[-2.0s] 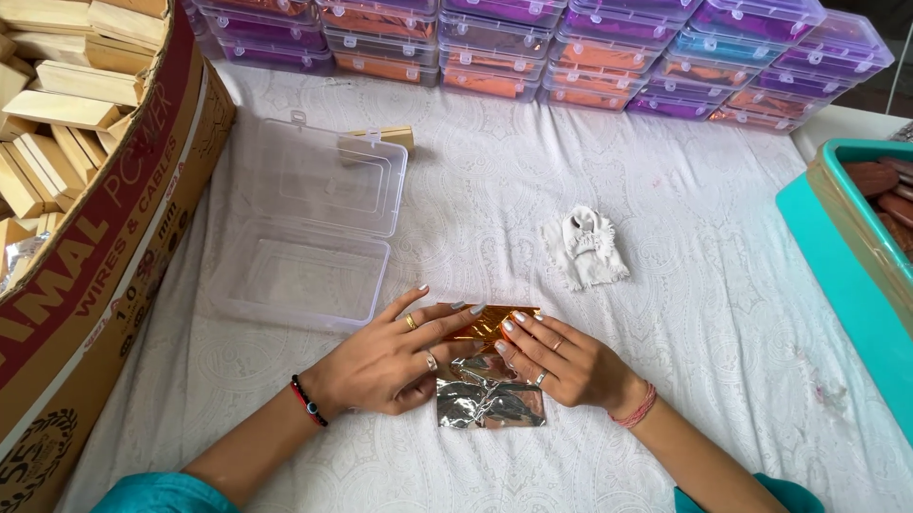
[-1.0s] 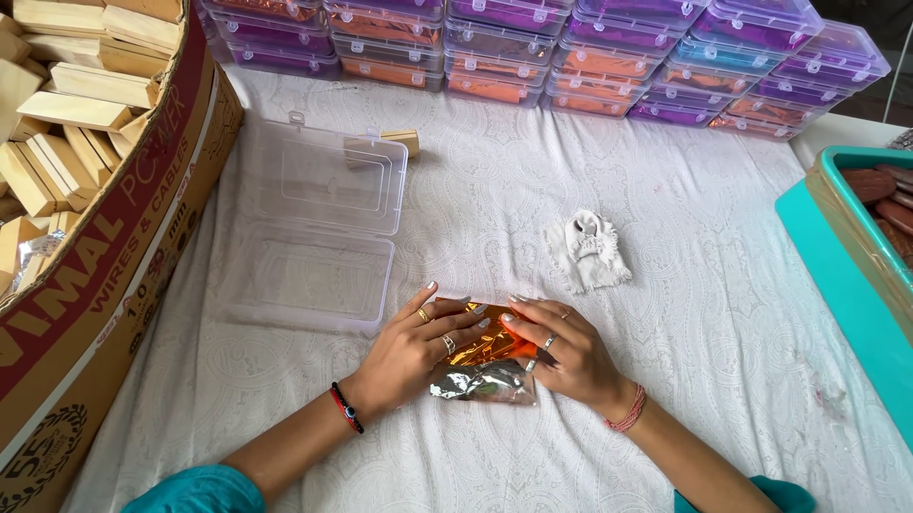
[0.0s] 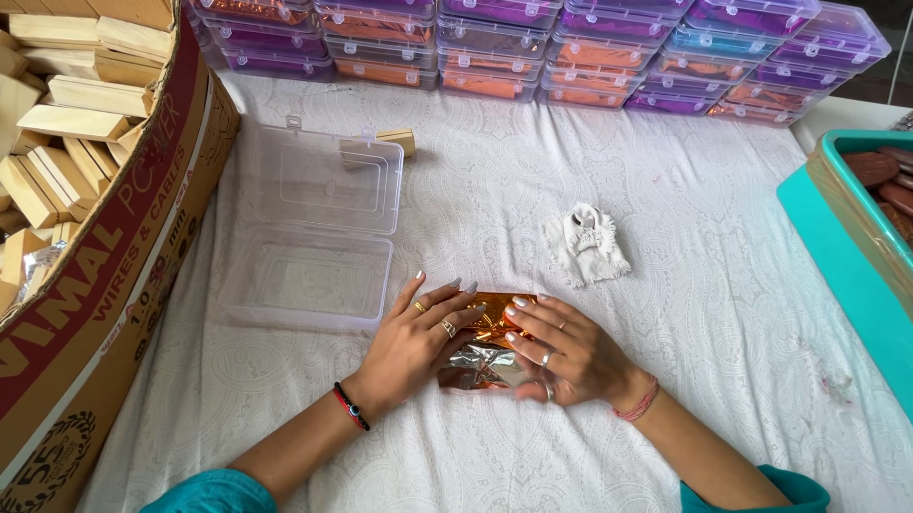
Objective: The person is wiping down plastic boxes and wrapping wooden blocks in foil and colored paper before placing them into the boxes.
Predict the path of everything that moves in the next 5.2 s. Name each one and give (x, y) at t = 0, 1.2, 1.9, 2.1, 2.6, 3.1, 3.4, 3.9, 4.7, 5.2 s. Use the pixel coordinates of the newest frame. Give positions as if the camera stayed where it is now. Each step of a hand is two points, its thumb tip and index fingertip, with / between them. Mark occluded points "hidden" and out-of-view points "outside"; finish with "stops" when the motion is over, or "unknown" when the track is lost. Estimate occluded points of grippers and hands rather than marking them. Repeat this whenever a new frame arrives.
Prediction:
left hand: (469, 341)/(477, 312) (468, 340)/(467, 322) (466, 340)/(465, 321) (467, 340)/(465, 321) (465, 339)/(464, 320) (470, 352)/(461, 331) (468, 350)/(458, 320) (458, 320)/(452, 310) (448, 311)/(460, 299) (464, 339)/(461, 291)
right hand: (514, 394)/(514, 344) (519, 375)/(522, 366) (522, 378)/(526, 366) (544, 387)/(541, 361) (522, 385)/(526, 353) (538, 339)/(535, 331) (528, 327)/(533, 323) (523, 320)/(531, 312) (534, 318)/(520, 306) (524, 352)/(517, 303)

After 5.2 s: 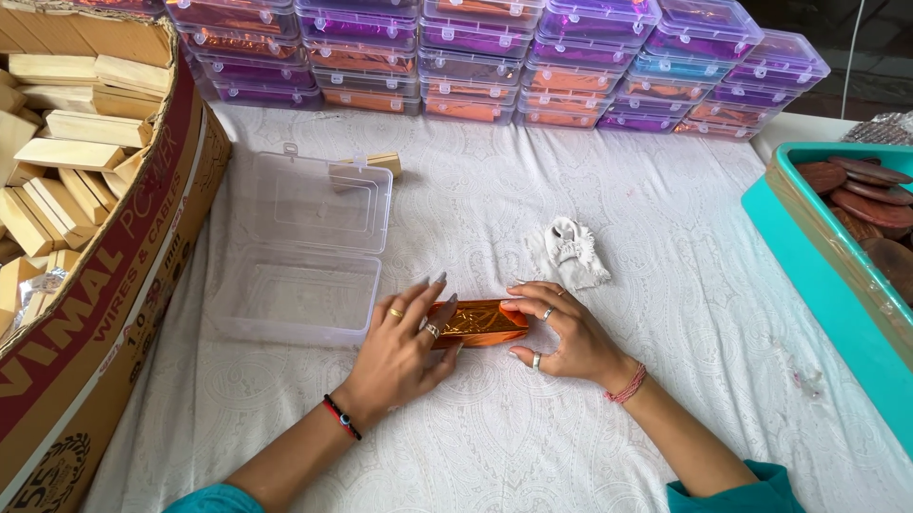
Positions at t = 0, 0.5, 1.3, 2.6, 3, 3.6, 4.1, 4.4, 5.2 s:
orange foil-wrapped block: (478, 322) (471, 313) (478, 295) (310, 265) (323, 266) (329, 263) (315, 262) stops
clear plastic box with hinged lid: (307, 252) (307, 252) (307, 252) (306, 242) (302, 240) (312, 239) (298, 241) (295, 233) (318, 233)
left hand: (455, 346)/(449, 300) (437, 344)/(445, 286) (436, 312)/(422, 291) (239, 249)/(233, 236) (302, 284)/(280, 227) (301, 273)/(306, 249) (279, 278)/(272, 232) (254, 242)/(214, 216) outside
right hand: (513, 356)/(504, 308) (516, 336)/(499, 296) (510, 325)/(502, 288) (343, 277)/(373, 270) (365, 262)/(386, 252) (363, 265)/(376, 254) (360, 257)/(365, 237) (374, 331)/(376, 293) (462, 208)/(459, 200)

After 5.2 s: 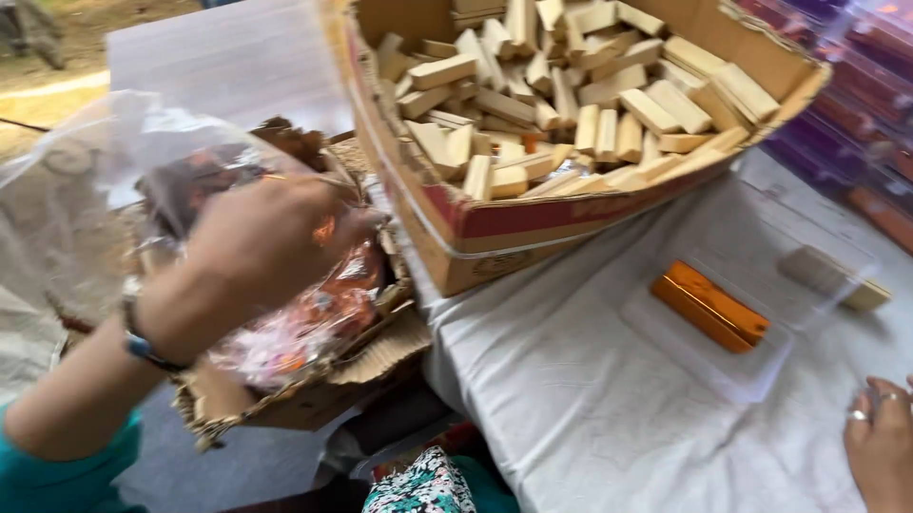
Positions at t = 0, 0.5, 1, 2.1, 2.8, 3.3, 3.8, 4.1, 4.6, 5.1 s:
left hand: (369, 226)/(346, 233) (217, 242)/(201, 221) (251, 247)/(212, 219) (251, 233)/(245, 243) (220, 210)/(194, 205) (244, 200)/(233, 187) (235, 183)/(223, 179) (221, 177)/(213, 160) (235, 187)/(238, 193) (233, 183)/(209, 162)

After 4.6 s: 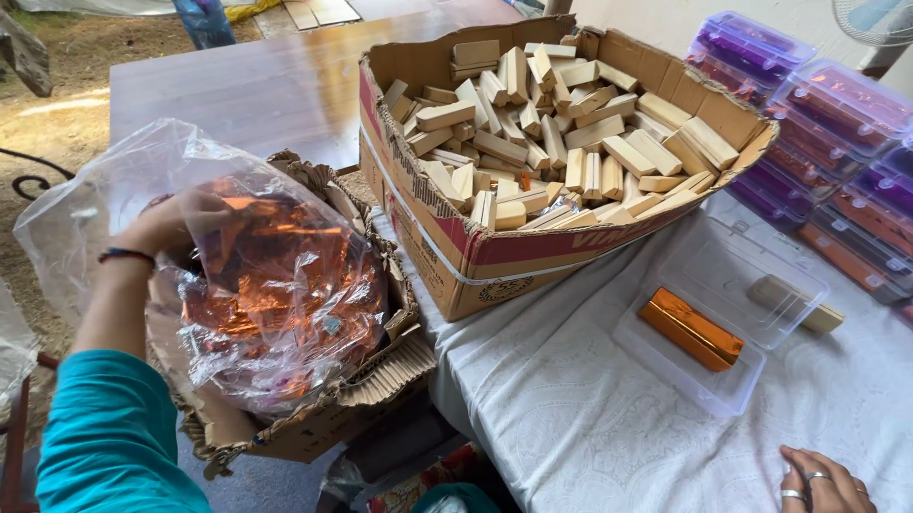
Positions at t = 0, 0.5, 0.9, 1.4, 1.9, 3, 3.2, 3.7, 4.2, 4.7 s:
clear plastic bag of foil sheets: (235, 268) (237, 266) (242, 272) (284, 274) hidden hidden hidden hidden hidden hidden
purple and silver foil sheet: hidden hidden (219, 206) (180, 244) (863, 497) (806, 466) (805, 499) (808, 475) (759, 508) outside
left hand: (235, 218)/(237, 224) (232, 214)/(208, 195) (203, 190)/(189, 185) (237, 294)/(214, 288) outside outside outside outside/(800, 467) outside/(810, 474) outside/(827, 486)
right hand: (796, 475)/(792, 458) (798, 472)/(793, 457) (798, 469)/(793, 455) (800, 471)/(795, 443) outside/(856, 451) (830, 491)/(834, 482) (851, 498)/(863, 485) (890, 509)/(890, 510) (853, 506)/(865, 492) outside

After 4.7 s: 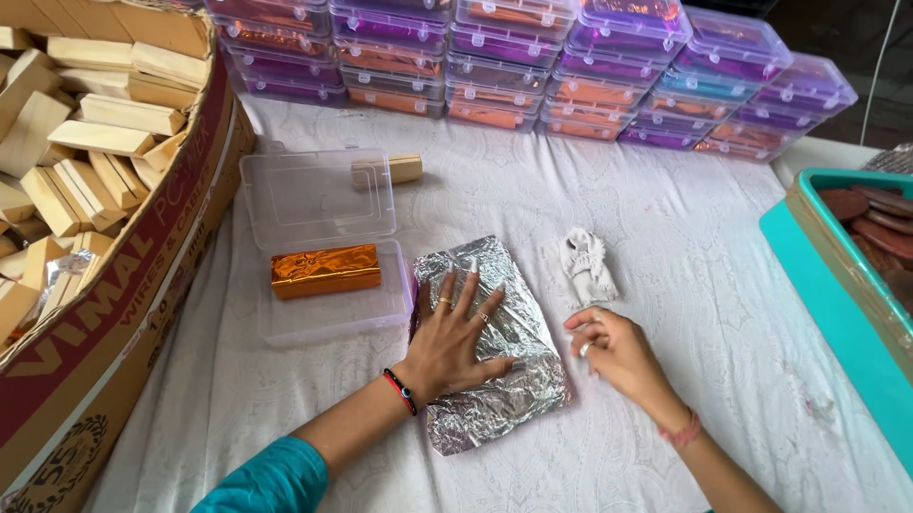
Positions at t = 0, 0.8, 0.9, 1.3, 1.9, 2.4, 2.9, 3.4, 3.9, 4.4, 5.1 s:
purple and silver foil sheet: (488, 345) (474, 367) (471, 369) (467, 367) (474, 362) (478, 361) (464, 350) (473, 363) stops
light wooden block: (387, 171) (387, 171) (387, 171) (387, 171) (387, 171) (387, 171) (380, 166) (456, 270) (457, 296) (467, 305) (463, 316)
left hand: (516, 362)/(498, 288) (468, 365)/(447, 297) (462, 346)/(441, 293) (468, 356)/(457, 302) (479, 374)/(453, 294) (501, 385)/(492, 303) (498, 387)/(495, 310) (503, 389)/(493, 313) (456, 324)/(451, 271) (449, 332)/(450, 292) (444, 337)/(449, 300)
right hand: (575, 342)/(568, 329) (469, 348)/(465, 286) (468, 349)/(463, 289) (470, 353)/(472, 310) (469, 352)/(476, 287) (454, 224)/(451, 188) (397, 183)/(379, 152) (474, 280)/(467, 252) (481, 314)/(471, 285) (490, 319)/(483, 282) (490, 278)/(493, 254)

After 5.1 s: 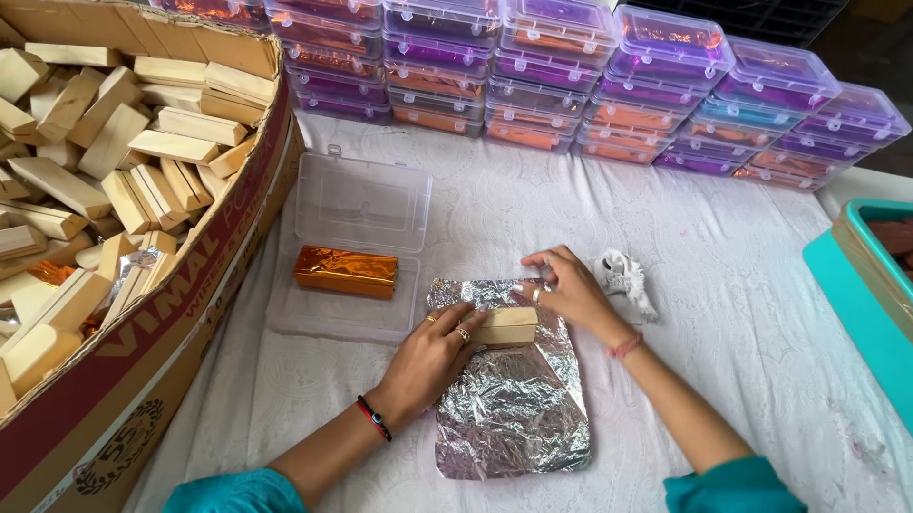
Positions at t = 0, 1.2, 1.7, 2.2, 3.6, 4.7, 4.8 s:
purple and silver foil sheet: (506, 379) (515, 394) stops
light wooden block: (496, 326) (517, 340) (513, 346) (513, 349) (511, 343) stops
left hand: (476, 346)/(482, 311) (493, 349)/(489, 291) (496, 350)/(492, 310) (495, 360)/(499, 326) (490, 360)/(504, 324) (479, 359)/(505, 339) (479, 359)/(506, 339)
right hand: (522, 291)/(524, 267) (533, 352)/(530, 326) (537, 347)/(532, 336) (530, 368)/(532, 343) (524, 360)/(523, 333) (574, 363)/(575, 354) (574, 361)/(579, 350)

